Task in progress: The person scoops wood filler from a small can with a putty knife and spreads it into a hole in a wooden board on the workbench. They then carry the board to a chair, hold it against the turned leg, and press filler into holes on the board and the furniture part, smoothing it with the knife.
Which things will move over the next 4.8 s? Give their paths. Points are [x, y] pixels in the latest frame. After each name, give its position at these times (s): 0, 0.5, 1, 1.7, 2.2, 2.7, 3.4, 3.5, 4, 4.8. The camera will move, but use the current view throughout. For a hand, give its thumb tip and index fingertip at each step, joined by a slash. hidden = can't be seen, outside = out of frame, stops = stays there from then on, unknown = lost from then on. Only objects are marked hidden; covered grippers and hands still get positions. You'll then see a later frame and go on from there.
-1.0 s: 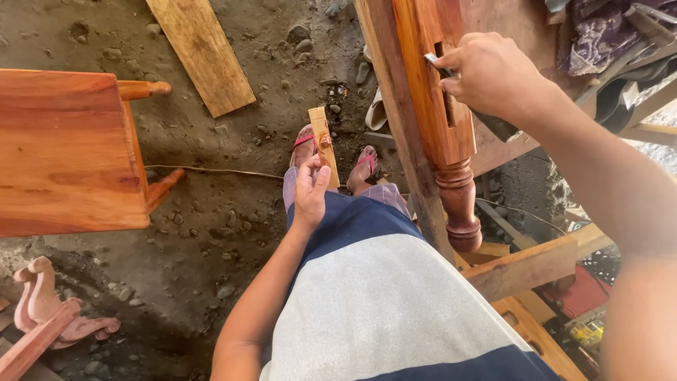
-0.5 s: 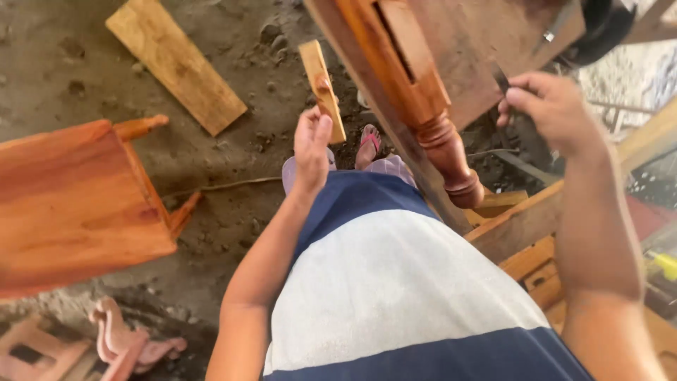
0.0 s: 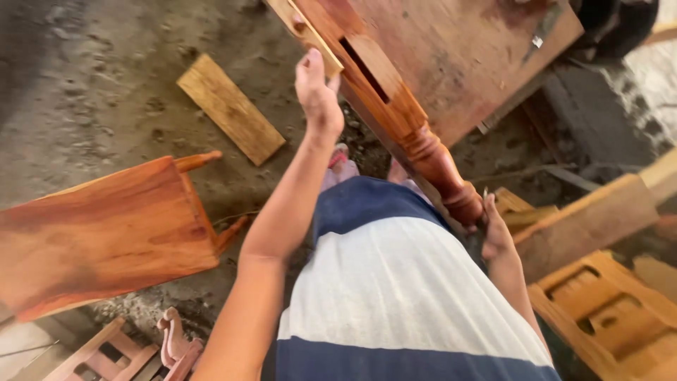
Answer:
small wooden stick with filler: [304, 30] [299, 36] [297, 57] [294, 60] [290, 54] [289, 54] [310, 99] [368, 106] outside outside
black-handled putty knife: [486, 217] [499, 230] [500, 221] [486, 231] [478, 240] [469, 244] [528, 208] [495, 173] [433, 151] outside
turned wooden leg with mortise slots: [376, 79] [373, 73] [351, 80] [360, 79] [362, 79] [361, 82] [344, 59] stops
left hand: [309, 56]/[316, 50] [304, 60]/[312, 45] [300, 74]/[314, 56] [296, 76]/[308, 60] [293, 68]/[303, 50] [290, 71]/[299, 51] [315, 126]/[319, 121] [355, 134]/[360, 127] [344, 26]/[340, 14] outside
right hand: [489, 194]/[464, 200] [510, 196]/[503, 202] [481, 204]/[492, 186] [506, 192]/[486, 198] [498, 196]/[480, 192] [491, 204]/[476, 196] [549, 173]/[534, 170] [506, 139]/[491, 133] [444, 116]/[433, 117] outside

